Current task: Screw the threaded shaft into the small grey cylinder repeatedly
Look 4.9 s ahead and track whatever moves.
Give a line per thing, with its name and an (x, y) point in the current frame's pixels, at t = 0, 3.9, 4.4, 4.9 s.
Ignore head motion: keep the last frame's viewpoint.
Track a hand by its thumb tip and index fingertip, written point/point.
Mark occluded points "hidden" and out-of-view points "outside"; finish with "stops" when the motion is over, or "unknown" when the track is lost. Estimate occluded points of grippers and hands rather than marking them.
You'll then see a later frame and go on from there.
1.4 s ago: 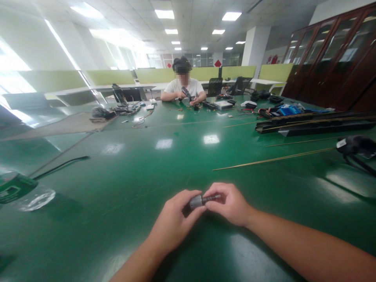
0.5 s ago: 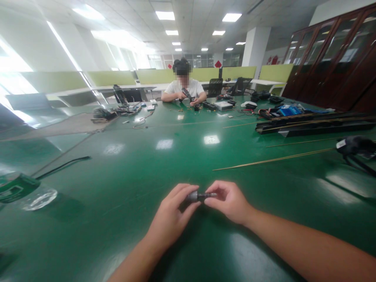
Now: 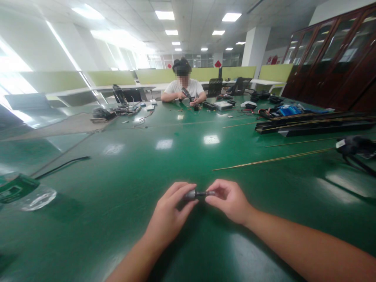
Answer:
right hand: (206, 199)/(208, 196) (199, 221)/(203, 217) (205, 218)/(202, 205) (205, 218)/(200, 205)

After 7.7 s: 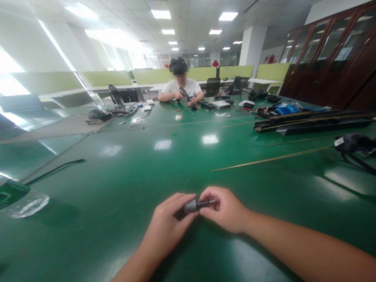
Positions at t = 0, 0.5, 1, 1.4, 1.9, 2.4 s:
small grey cylinder with threaded shaft: (194, 206) (192, 205) (190, 202) (188, 201) (186, 199) (180, 196)
left hand: (194, 211)/(198, 199) (191, 210)/(196, 198) (189, 208)/(189, 198) (188, 207)/(187, 197) (186, 206)/(185, 195) (182, 202)/(178, 193)
right hand: (202, 212)/(200, 205) (202, 208)/(201, 203) (202, 206)/(203, 202) (203, 204)/(204, 201) (203, 201)/(205, 198) (206, 191)/(209, 196)

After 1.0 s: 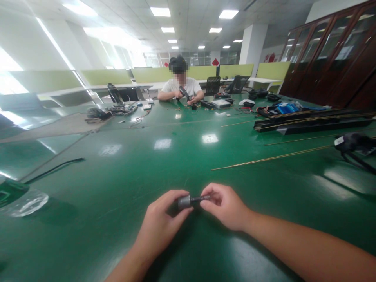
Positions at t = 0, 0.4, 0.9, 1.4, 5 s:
small grey cylinder with threaded shaft: (189, 201) (188, 200) (186, 198) (179, 195) hidden
left hand: (189, 207)/(189, 197) (188, 206)/(187, 196) (186, 205)/(185, 194) (182, 201)/(177, 192) unknown
right hand: (201, 205)/(202, 201) (202, 202)/(203, 200) (203, 200)/(204, 197) (206, 190)/(208, 195) (196, 214)/(197, 210)

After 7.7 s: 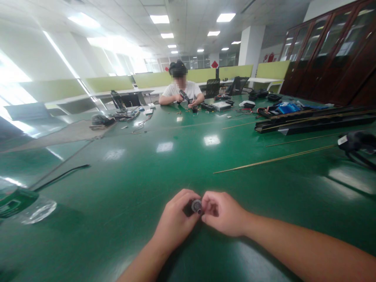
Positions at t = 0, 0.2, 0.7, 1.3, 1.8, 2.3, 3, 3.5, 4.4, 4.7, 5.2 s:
small grey cylinder with threaded shaft: (197, 206) (199, 206) (196, 210) (195, 196) (197, 204) (199, 206) (201, 208) (200, 207) (197, 206) (196, 206) (194, 202)
left hand: (198, 209)/(202, 205) (200, 209)/(204, 205) (198, 213)/(202, 204) (197, 205)/(195, 185) (197, 209)/(197, 199) (199, 212)/(201, 196) (200, 214)/(202, 204) (200, 214)/(200, 203) (196, 211)/(197, 200) (196, 211)/(196, 200) (193, 209)/(194, 198)
right hand: (206, 220)/(204, 214) (207, 218)/(206, 213) (212, 217)/(206, 210) (211, 215)/(205, 210) (209, 215)/(205, 207) (208, 213)/(204, 203) (206, 213)/(206, 207) (205, 212)/(206, 207) (205, 207)/(207, 206) (205, 207)/(206, 206) (206, 204)/(207, 202)

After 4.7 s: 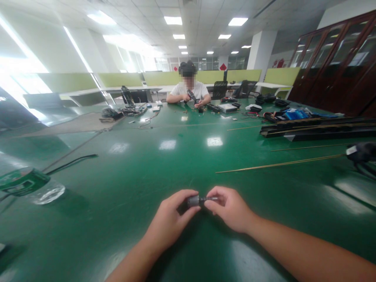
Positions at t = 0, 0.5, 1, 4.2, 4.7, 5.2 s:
right hand: (205, 203)/(207, 203) (207, 200)/(208, 199) (208, 200)/(209, 195) (203, 208)/(202, 212) (204, 209)/(201, 210) (204, 211)/(201, 207)

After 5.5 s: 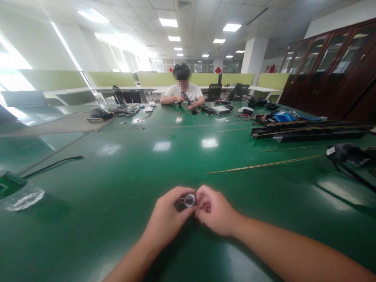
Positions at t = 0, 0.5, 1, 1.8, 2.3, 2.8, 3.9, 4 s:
small grey cylinder with threaded shaft: (189, 201) (185, 208) (187, 210) (187, 201) stops
left hand: (195, 206)/(197, 196) (194, 215)/(190, 204) (191, 211)/(191, 204) (193, 211)/(189, 199) (189, 206)/(193, 193) (189, 207)/(189, 198) stops
right hand: (197, 215)/(197, 207) (198, 218)/(196, 208) (197, 216)/(192, 201) (196, 217)/(191, 206) (198, 215)/(192, 203) (199, 211)/(195, 195) (194, 208)/(194, 201) (194, 208)/(194, 201)

